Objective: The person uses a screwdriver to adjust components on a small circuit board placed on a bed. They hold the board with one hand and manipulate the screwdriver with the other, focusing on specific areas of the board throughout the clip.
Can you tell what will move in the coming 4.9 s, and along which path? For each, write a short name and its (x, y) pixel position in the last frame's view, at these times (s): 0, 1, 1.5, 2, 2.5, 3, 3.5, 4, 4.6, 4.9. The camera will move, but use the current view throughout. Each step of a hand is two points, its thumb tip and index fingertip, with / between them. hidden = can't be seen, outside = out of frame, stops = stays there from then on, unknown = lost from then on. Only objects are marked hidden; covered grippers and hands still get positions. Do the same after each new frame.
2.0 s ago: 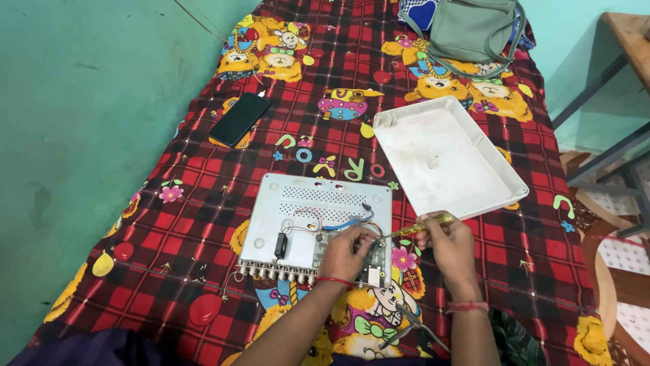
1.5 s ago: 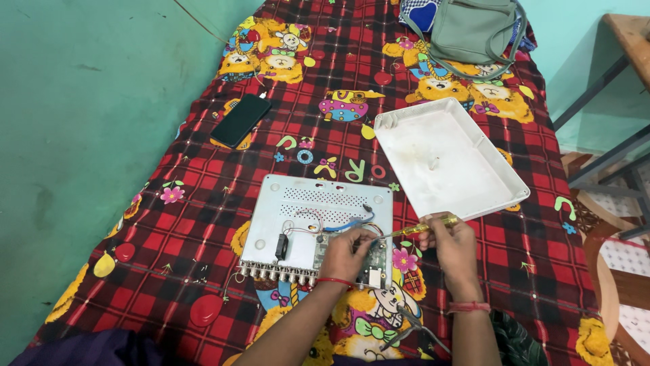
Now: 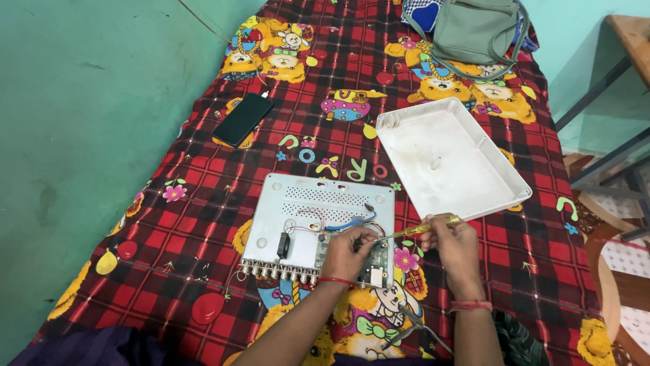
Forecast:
yellow-handled screwdriver: (418, 230) (425, 231) (428, 229) (429, 228) (429, 228) (430, 227) (418, 230) (414, 230) (407, 233) (405, 233)
left hand: (372, 243)/(374, 236) (371, 248)/(374, 235) (378, 254)/(383, 255) (386, 257)/(379, 255) (385, 258)/(379, 254) (379, 241)/(375, 238) (369, 239)/(371, 232) (366, 241)/(368, 235) stops
right hand: (431, 217)/(425, 223) (439, 218)/(435, 228) (441, 215)/(435, 226) (442, 215)/(436, 226) (443, 214)/(437, 226) (443, 213)/(438, 225) (433, 218)/(428, 225) (427, 220)/(422, 226) (419, 222)/(415, 226) (415, 222)/(413, 228)

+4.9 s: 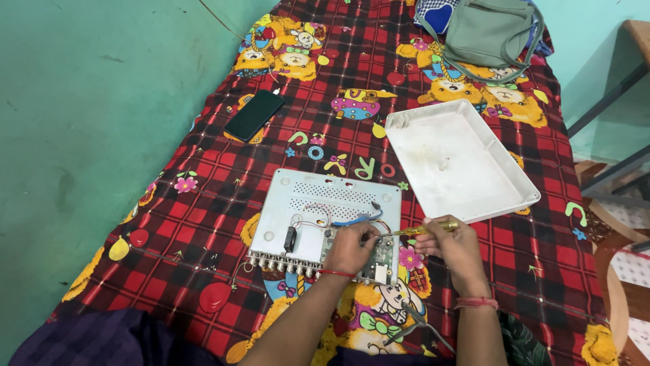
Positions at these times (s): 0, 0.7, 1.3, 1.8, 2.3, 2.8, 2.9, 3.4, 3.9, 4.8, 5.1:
left hand: (376, 239)/(377, 233) (376, 243)/(381, 230) (376, 240)/(381, 229) (380, 247)/(380, 238) (383, 249)/(387, 242) (379, 247)/(386, 242) (378, 247)/(385, 242) (380, 247)/(382, 244) (379, 237)/(380, 231) stops

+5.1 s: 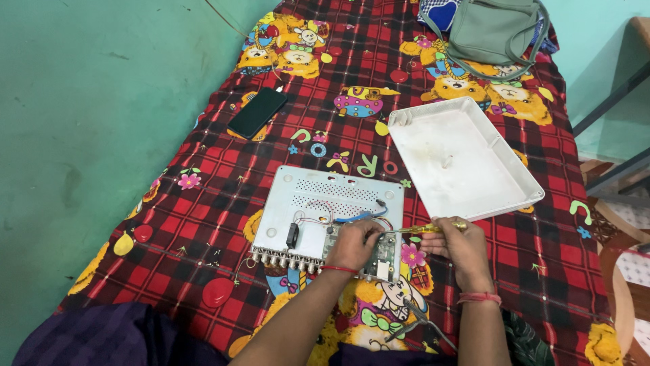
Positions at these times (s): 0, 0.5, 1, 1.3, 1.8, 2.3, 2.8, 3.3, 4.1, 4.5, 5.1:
right hand: (441, 218)/(433, 224) (436, 219)/(430, 224) (432, 219)/(427, 226) (429, 220)/(424, 225) (424, 226)/(420, 224) (422, 240)/(419, 233) (422, 227)/(418, 230) (431, 219)/(426, 234) (429, 220)/(432, 233) (438, 218)/(440, 232) (428, 216)/(430, 216)

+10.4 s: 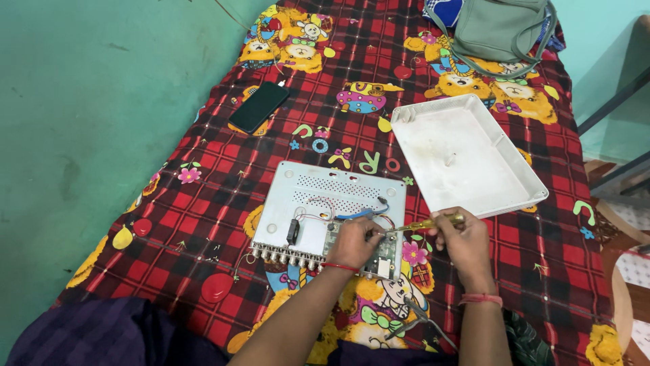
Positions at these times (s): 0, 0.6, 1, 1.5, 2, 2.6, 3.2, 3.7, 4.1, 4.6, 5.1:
right hand: (435, 215)/(432, 217) (430, 216)/(429, 218) (430, 217)/(428, 218) (428, 217)/(427, 219) (425, 224)/(425, 215) (420, 220)/(425, 221) (421, 221)/(421, 213) (432, 221)/(426, 214) stops

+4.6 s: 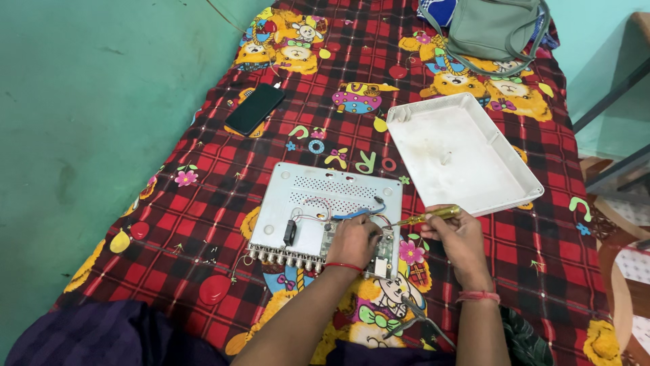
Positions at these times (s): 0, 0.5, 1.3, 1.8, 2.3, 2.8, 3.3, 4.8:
left hand: (378, 237)/(379, 233) (376, 237)/(372, 232) (374, 227)/(372, 223) (372, 227)/(371, 223) (372, 231)/(371, 225) (374, 232)/(376, 223) stops
right hand: (432, 216)/(428, 210) (432, 217)/(428, 211) (420, 220)/(420, 214) (416, 224)/(416, 218) (419, 222)/(420, 217) (426, 217)/(425, 212) (423, 219)/(422, 213) (420, 218)/(422, 219)

